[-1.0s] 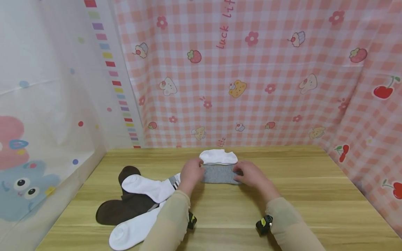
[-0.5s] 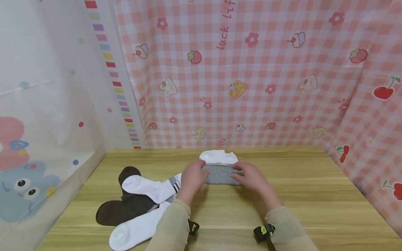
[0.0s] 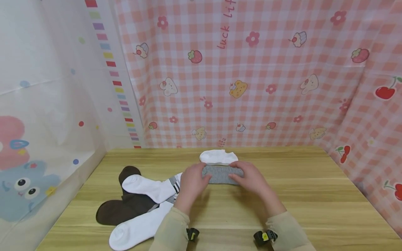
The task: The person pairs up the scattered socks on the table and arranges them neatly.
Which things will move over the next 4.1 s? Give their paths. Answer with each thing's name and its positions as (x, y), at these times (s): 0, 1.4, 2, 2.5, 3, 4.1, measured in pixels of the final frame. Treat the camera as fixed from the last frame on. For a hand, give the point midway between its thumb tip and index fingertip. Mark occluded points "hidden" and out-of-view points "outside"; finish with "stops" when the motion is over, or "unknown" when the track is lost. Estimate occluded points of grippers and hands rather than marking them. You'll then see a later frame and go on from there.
left hand: (208, 167) (188, 166) (179, 163) (168, 164) (159, 163) (139, 168)
right hand: (228, 168) (210, 174) (201, 176) (196, 179) (190, 178) (187, 180)

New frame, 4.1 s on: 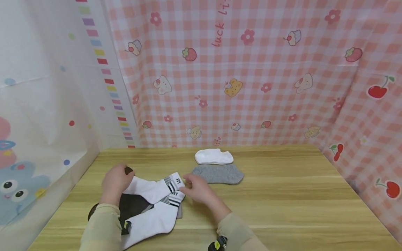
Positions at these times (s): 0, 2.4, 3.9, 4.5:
white sock with black stripes: (151, 190) (151, 191) (161, 183) (171, 181)
right hand: (182, 180) (179, 179) (190, 172) (200, 169)

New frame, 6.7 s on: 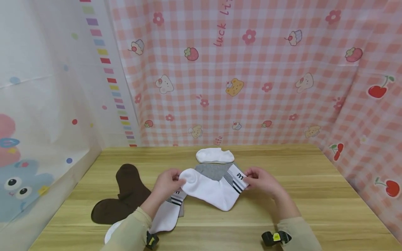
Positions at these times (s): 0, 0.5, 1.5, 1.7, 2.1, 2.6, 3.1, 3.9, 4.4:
white sock with black stripes: (216, 192) (219, 194) (221, 200) stops
left hand: (185, 177) (186, 179) (186, 185) stops
right hand: (240, 177) (246, 182) (249, 190) (250, 191) stops

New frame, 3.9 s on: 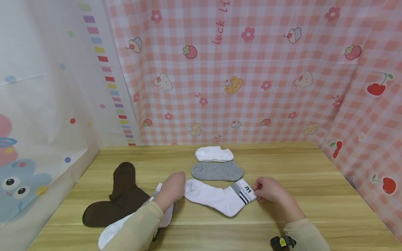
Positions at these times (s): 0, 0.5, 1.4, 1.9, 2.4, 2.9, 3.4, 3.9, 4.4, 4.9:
left hand: (183, 180) (183, 183) (184, 177) (181, 175) (179, 177) (176, 175) (170, 173) (165, 175) (153, 174) (139, 179)
right hand: (252, 190) (252, 190) (249, 184) (243, 177) (238, 175) (232, 171) (224, 166) (214, 165) (204, 166) (197, 169)

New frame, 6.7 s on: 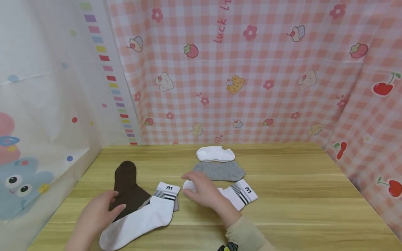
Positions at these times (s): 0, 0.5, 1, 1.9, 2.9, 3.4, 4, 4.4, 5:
left hand: (125, 196) (122, 202) (122, 208) (123, 214) (124, 216) stops
right hand: (183, 181) (177, 180) (172, 180) (167, 184) (168, 186) (169, 187) (170, 187) (170, 188) (169, 184)

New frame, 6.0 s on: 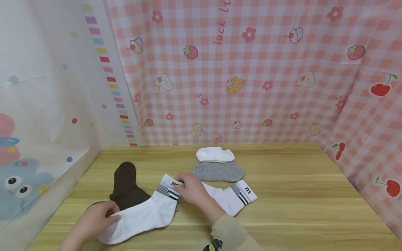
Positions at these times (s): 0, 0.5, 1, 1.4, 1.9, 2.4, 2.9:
white sock with black stripes: (146, 216) (145, 213) (147, 208) (149, 204) (153, 200) (157, 197) (163, 195)
left hand: (122, 212) (121, 209) (123, 203) (124, 197) (127, 192) (132, 188) (137, 183)
right hand: (175, 183) (175, 181) (177, 178) (180, 176) (183, 174) (187, 173) (192, 171)

